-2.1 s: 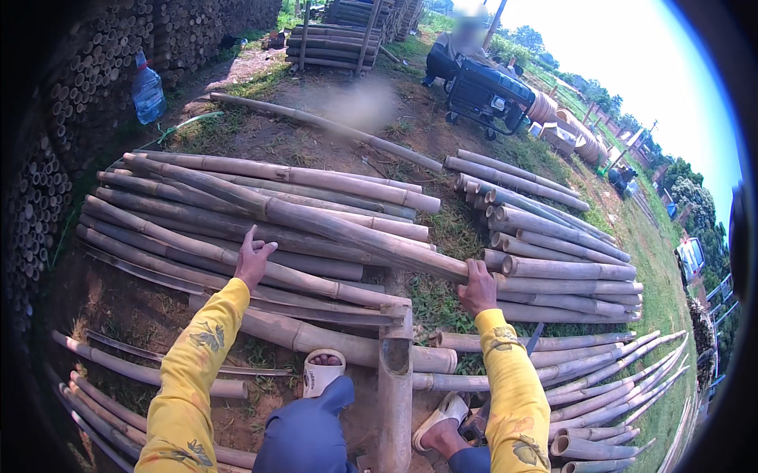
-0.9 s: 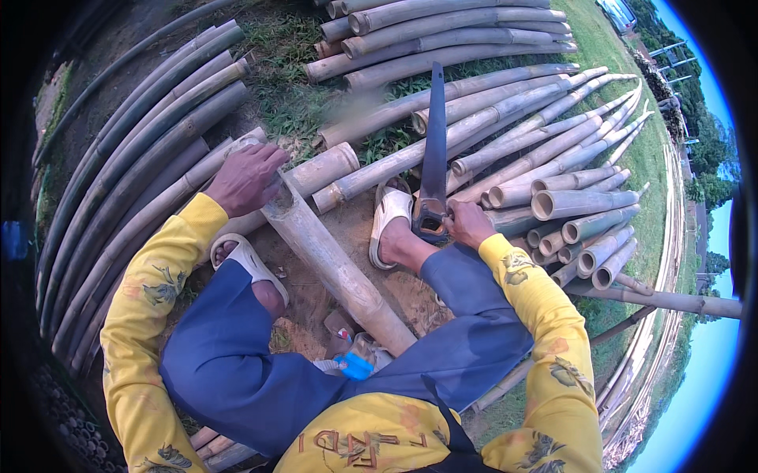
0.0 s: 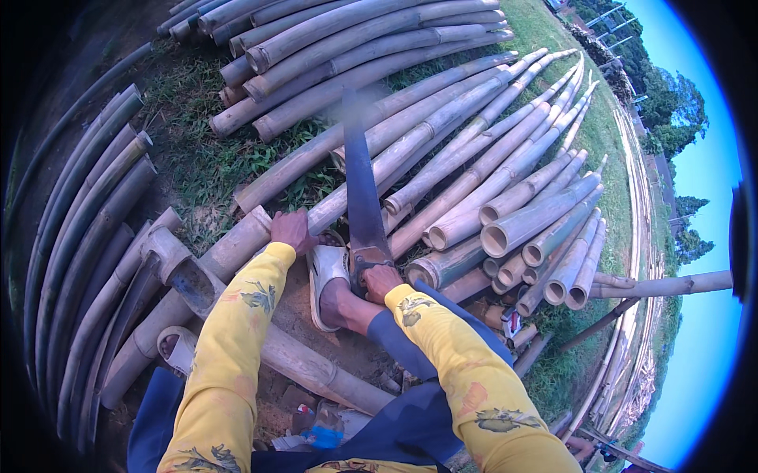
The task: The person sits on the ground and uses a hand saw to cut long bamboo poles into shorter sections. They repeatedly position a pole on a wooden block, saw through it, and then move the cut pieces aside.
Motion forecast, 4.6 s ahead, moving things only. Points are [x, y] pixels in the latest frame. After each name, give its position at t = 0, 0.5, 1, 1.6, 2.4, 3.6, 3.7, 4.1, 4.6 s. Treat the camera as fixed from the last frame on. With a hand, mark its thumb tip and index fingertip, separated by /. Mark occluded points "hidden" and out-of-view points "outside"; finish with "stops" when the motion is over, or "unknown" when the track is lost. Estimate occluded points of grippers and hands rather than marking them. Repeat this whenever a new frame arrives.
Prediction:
hand saw: [362, 201] [408, 208] [605, 246] [587, 213] [585, 260] [482, 245] [454, 247] [420, 213] [403, 231]
long green bamboo pole: [409, 145] [422, 135] [208, 264] [248, 262] [265, 203] [196, 271] [186, 297] [206, 282] [202, 276]
left hand: [315, 239]/[300, 220] [310, 223]/[292, 204] [103, 396]/[88, 371] [109, 433]/[98, 418] [264, 233]/[238, 193] [122, 399]/[103, 377] [129, 415]/[109, 392] [136, 422]/[115, 397] [107, 372]/[98, 351]
right hand: [372, 290]/[369, 281] [368, 267]/[379, 263] [508, 253]/[523, 252] [512, 239]/[522, 237] [477, 294]/[489, 296] [451, 280]/[456, 255] [435, 289]/[446, 263] [425, 296]/[428, 283] [399, 291]/[399, 281]

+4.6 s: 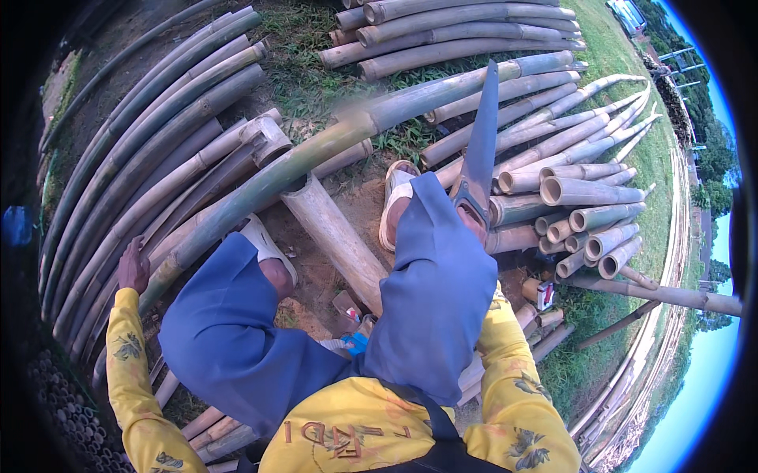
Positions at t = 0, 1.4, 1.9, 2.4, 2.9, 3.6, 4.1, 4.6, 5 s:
hand saw: [480, 160] [330, 253] stops
long green bamboo pole: [284, 174] [221, 231] stops
thin brown bamboo stick: [160, 225] [155, 245] [144, 298] [140, 311] [139, 305] [147, 303] [150, 292] [151, 289] [171, 267]
left hand: [144, 260]/[140, 238] [165, 235]/[162, 223] [190, 257]/[187, 240] [190, 267]/[183, 256] [199, 253]/[181, 240] [213, 241]/[195, 225] [216, 236]/[201, 222] [216, 235]/[203, 222] [213, 241]/[200, 224]
right hand: [458, 227]/[460, 218] [426, 104]/[417, 82] [270, 209]/[239, 192] [254, 220]/[226, 203] [258, 201]/[219, 190] [266, 188]/[236, 183] [264, 190]/[237, 184] [266, 189]/[239, 184] [263, 196]/[243, 184]

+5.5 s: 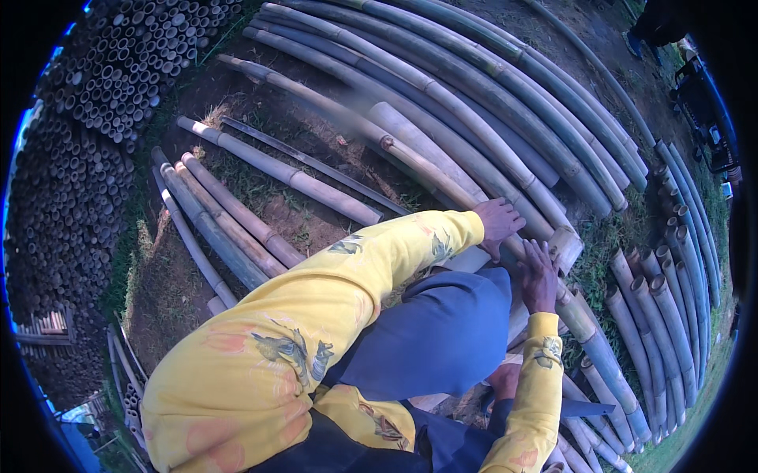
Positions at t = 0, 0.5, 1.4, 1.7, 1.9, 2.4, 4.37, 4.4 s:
hand saw: [578, 408] [578, 408] [578, 408] [583, 455] [583, 447] outside [606, 359] [609, 357]
long green bamboo pole: [509, 251] [532, 259] [547, 286] [549, 286] [544, 279] [542, 281] [538, 276] [539, 274]
thin brown bamboo stick: [400, 151] [454, 179] [506, 226] [508, 228] [501, 223] [469, 198] [464, 193] [464, 192]
left hand: [494, 257]/[516, 220] [491, 248]/[510, 216] [485, 235]/[517, 205] [486, 234]/[519, 205] [480, 232]/[513, 202] [481, 238]/[515, 207] [485, 244]/[517, 213] [486, 246]/[518, 214]
right hand: [520, 264]/[526, 239] [584, 354]/[601, 333] [477, 388]/[487, 390] [481, 387]/[492, 389] [481, 382]/[492, 382] [497, 420]/[494, 425] [509, 372]/[510, 377] [522, 358]/[519, 369]

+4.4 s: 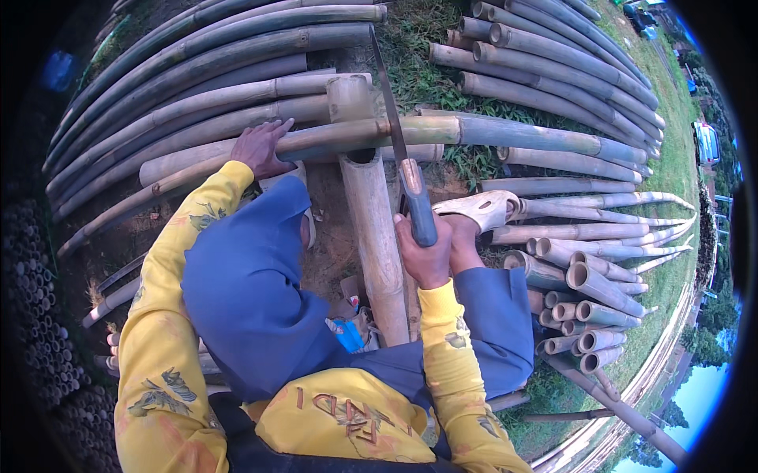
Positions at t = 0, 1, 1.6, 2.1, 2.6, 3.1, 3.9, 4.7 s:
hand saw: [399, 142] [392, 140] [398, 200] [396, 189] [394, 151] [392, 136] [399, 155] [397, 166]
thin brown bamboo stick: [204, 169] [156, 118] stops
left hand: [290, 168]/[289, 118] [338, 158]/[323, 117] [319, 147]/[319, 128] [320, 150]/[321, 130] [321, 147]/[320, 128] [319, 146]/[319, 124] [323, 147]/[320, 124] [327, 150]/[319, 123]
right hand: [395, 218]/[405, 228] [396, 220]/[402, 221] [408, 300]/[411, 290] [407, 295]/[411, 290] [403, 248]/[408, 243] [394, 224]/[399, 226] [401, 257]/[404, 252] [396, 279]/[402, 272]

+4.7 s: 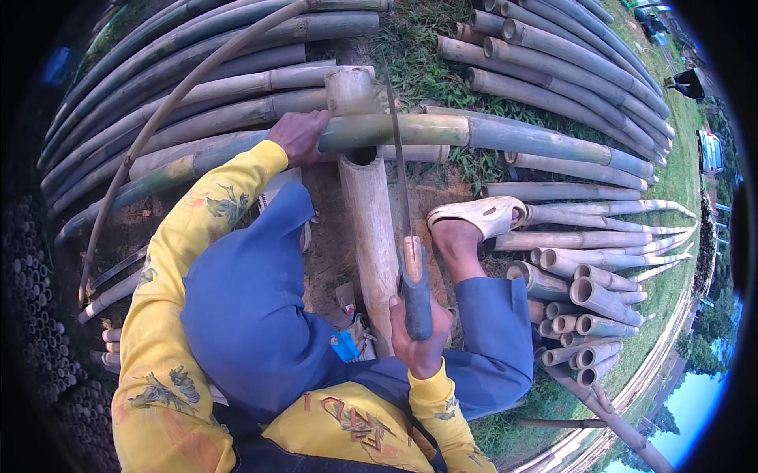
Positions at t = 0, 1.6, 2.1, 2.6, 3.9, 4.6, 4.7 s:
hand saw: [403, 195] [411, 221] [416, 243] [410, 206] [419, 230] [405, 161] [420, 242]
right hand: [394, 300]/[401, 293] [408, 299]/[412, 291] [410, 320]/[417, 308] [407, 300]/[412, 295] [418, 323]/[425, 306] [407, 265]/[412, 262] [421, 332]/[426, 327]

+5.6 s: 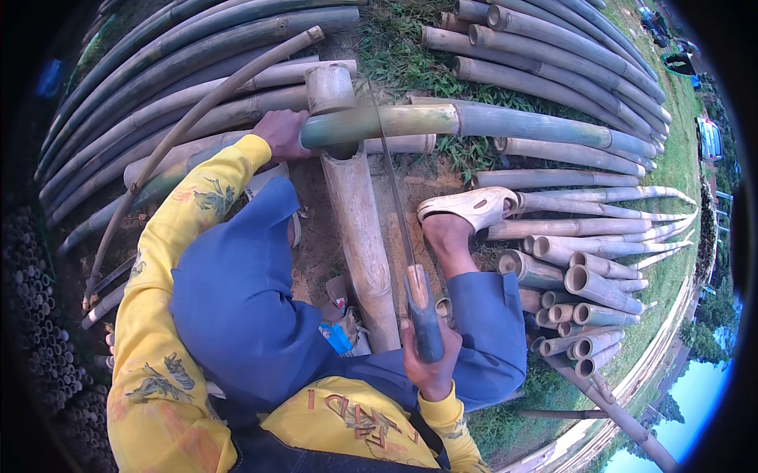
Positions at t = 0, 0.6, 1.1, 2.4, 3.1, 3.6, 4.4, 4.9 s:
hand saw: [402, 222] [389, 142] [388, 155] [392, 163] [392, 236] [383, 231] [457, 256] [441, 243]
long green bamboo pole: [321, 129] [327, 126] [323, 128] [321, 127] [311, 124] [316, 125] [325, 135] [333, 144]
left hand: [315, 148]/[301, 124] [319, 151]/[304, 125] [316, 151]/[301, 125] [315, 149]/[301, 123] [292, 146]/[294, 126] [303, 146]/[294, 121] [311, 159]/[298, 127] [317, 157]/[306, 152]
right hand: [405, 312]/[410, 302] [390, 232]/[395, 228] [391, 249]/[397, 249] [392, 259]/[397, 260] [396, 316]/[401, 303] [387, 324]/[392, 317] [432, 371]/[441, 368] [428, 367]/[437, 357]

